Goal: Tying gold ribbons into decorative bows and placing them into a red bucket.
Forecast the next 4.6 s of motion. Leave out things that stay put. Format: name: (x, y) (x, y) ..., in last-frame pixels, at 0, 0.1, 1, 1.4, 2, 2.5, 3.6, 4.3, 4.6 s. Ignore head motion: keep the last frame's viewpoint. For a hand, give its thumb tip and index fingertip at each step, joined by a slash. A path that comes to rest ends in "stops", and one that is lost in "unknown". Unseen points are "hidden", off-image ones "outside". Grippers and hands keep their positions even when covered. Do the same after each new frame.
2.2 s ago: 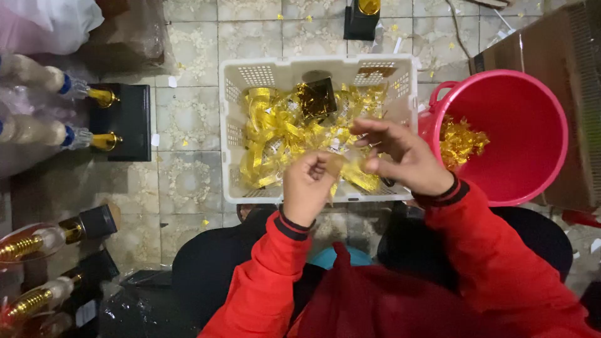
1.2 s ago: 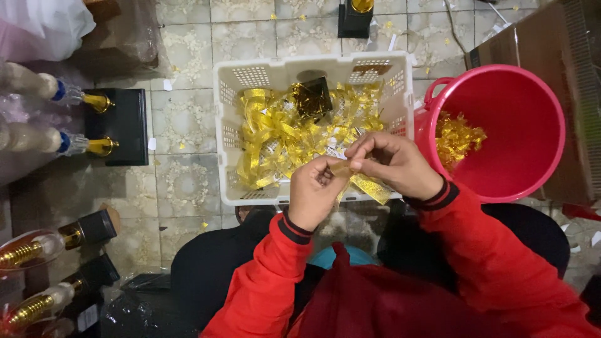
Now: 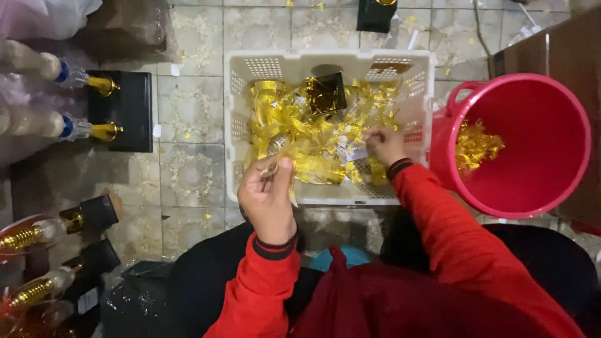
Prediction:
sheer gold ribbon: (299, 164) (294, 162) (264, 163) (260, 163) (234, 163) (258, 155) (343, 153) (342, 160) (346, 156)
gold twist tie: hidden hidden hidden hidden (335, 104) (344, 92) (351, 165) (341, 131) (336, 139)
left hand: (287, 159)/(285, 158) (285, 160)/(282, 159) (252, 166)/(244, 161) (247, 164)/(242, 162) (223, 165)/(220, 164) (247, 155)/(246, 162) (342, 149)/(337, 149) (349, 154)/(344, 155) (342, 152)/(340, 150)
right hand: (363, 138)/(368, 133) (352, 148)/(355, 142) (335, 125)/(329, 112) (332, 128)/(335, 122) (342, 107)/(342, 105) (358, 99)/(359, 95) (352, 172)/(366, 158) (355, 165)/(362, 164) (348, 169)/(353, 165)

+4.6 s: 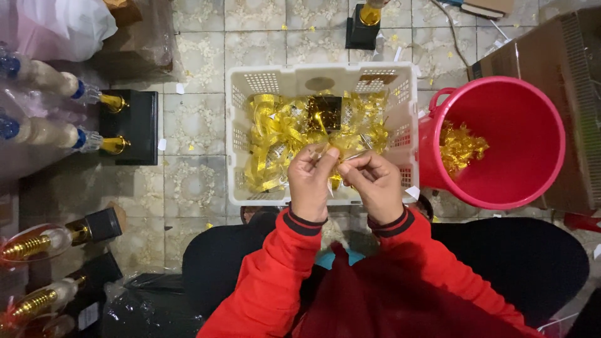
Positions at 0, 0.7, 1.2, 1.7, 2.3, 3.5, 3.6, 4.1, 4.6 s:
sheer gold ribbon: (338, 155) (353, 171) (349, 171) (348, 169) (354, 173) stops
gold twist tie: (329, 139) (355, 161) (356, 161) (354, 161) (359, 166) (358, 165) (359, 166) (363, 163) (363, 163)
left hand: (335, 149)/(332, 148) (352, 168)/(351, 165) (348, 176)/(349, 173) (349, 171)/(350, 167) (361, 176)/(362, 174) (355, 169)/(359, 170) stops
right hand: (341, 168)/(346, 164) (364, 166)/(365, 158) (361, 153)/(357, 146) (355, 160)/(356, 150) (362, 163)/(363, 157) (361, 161)/(360, 155) (361, 162)/(361, 159) (363, 170)/(369, 163) (363, 169)/(367, 166)

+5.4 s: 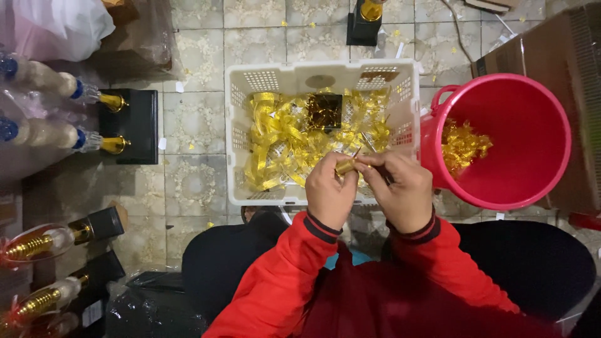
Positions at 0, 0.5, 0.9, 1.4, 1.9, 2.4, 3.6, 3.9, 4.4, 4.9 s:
sheer gold ribbon: (347, 166) (346, 170) (342, 173) (353, 161) (350, 159) (365, 162) (379, 170) (383, 172) (382, 171) (360, 156)
gold twist tie: (356, 156) (349, 154) (343, 154) (355, 142) (353, 140) (378, 155) hidden hidden hidden (373, 164)
left hand: (350, 169)/(350, 165) (351, 164)/(351, 162) (347, 163)/(339, 170) (362, 151)/(356, 155) (356, 146)/(354, 147) (379, 166)/(373, 148) (385, 171)/(376, 155) (384, 173)/(381, 159) (386, 175)/(382, 160) (357, 155)/(350, 156)
right hand: (356, 166)/(360, 163) (353, 168)/(356, 168) (353, 181)/(355, 180) (359, 173)/(361, 173) (357, 177)/(359, 173) (375, 168)/(374, 148) (373, 163)/(370, 163) (379, 163)/(373, 162) (383, 162)/(375, 159) (373, 164)/(382, 160)

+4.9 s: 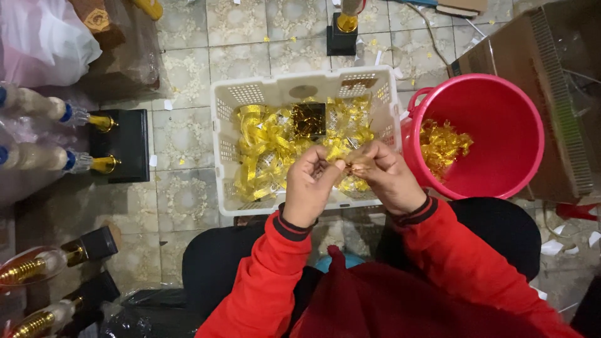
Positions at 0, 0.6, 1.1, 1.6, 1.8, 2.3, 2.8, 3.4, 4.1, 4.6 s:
sheer gold ribbon: (345, 161) (352, 169) (354, 177) (356, 181) (356, 182) (356, 182) (355, 179) (344, 164) (340, 157) (346, 164)
gold twist tie: (357, 168) (366, 174) (373, 180) (362, 165) (363, 165) (364, 164) (363, 165) (350, 169) stops
left hand: (341, 161)/(335, 162) (353, 169)/(350, 167) (360, 177)/(358, 171) (356, 184)/(349, 176) (354, 182)/(349, 172) (355, 173)/(352, 170) (354, 180)/(351, 179) (344, 161)/(343, 159) (341, 163)/(338, 162) (340, 160)/(336, 159)
right hand: (357, 169)/(366, 164) (373, 173)/(379, 166) (380, 181)/(385, 172) (362, 175)/(358, 166) (364, 170)/(360, 162) (366, 167)/(363, 158) (362, 171)/(360, 163) (353, 180)/(354, 170) (362, 167)/(359, 167) (350, 177)/(355, 167)

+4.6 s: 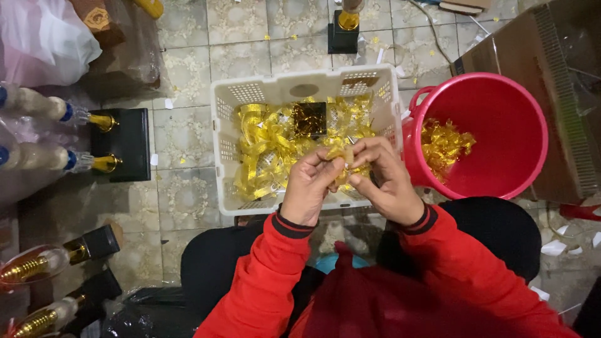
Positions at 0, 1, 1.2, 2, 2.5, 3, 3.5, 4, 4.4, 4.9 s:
sheer gold ribbon: (346, 164) (343, 162) (344, 165) (340, 168) (338, 170) (341, 178) (336, 173) (338, 189) (326, 174) (334, 182)
left hand: (340, 161)/(336, 160) (344, 169)/(339, 165) (346, 170)/(337, 169) (340, 169)/(338, 164) (343, 178)/(340, 173) (350, 177)/(345, 169) (343, 176)/(344, 168) (353, 185)/(348, 177) (335, 181)/(336, 166) (343, 180)/(340, 175)
right hand: (350, 178)/(355, 168) (354, 171)/(354, 168) (353, 172)/(355, 171) (357, 164)/(354, 157) (351, 177)/(353, 170) (355, 172)/(352, 177) (347, 175)/(349, 167) (354, 188)/(357, 188) (347, 176)/(349, 173) (348, 179)/(353, 172)

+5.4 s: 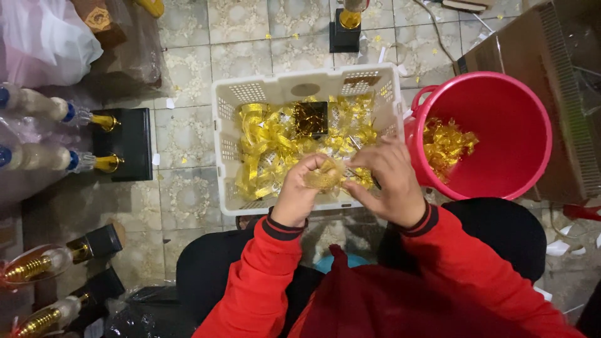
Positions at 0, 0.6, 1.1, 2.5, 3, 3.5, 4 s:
sheer gold ribbon: (328, 176) (337, 181) (328, 175) (340, 173) (341, 171) (339, 172) (349, 181)
left hand: (338, 172)/(331, 175) (344, 181)/(337, 178) (337, 171)/(329, 172) (329, 175)/(321, 171) (335, 176)/(333, 157) (332, 169)/(331, 153) (358, 180)/(344, 146)
right hand: (342, 183)/(348, 161) (349, 179)/(354, 175) (346, 180)/(350, 170) (348, 183)/(350, 158) (355, 167)/(356, 159) (344, 192)/(350, 168) (349, 185)/(345, 179)

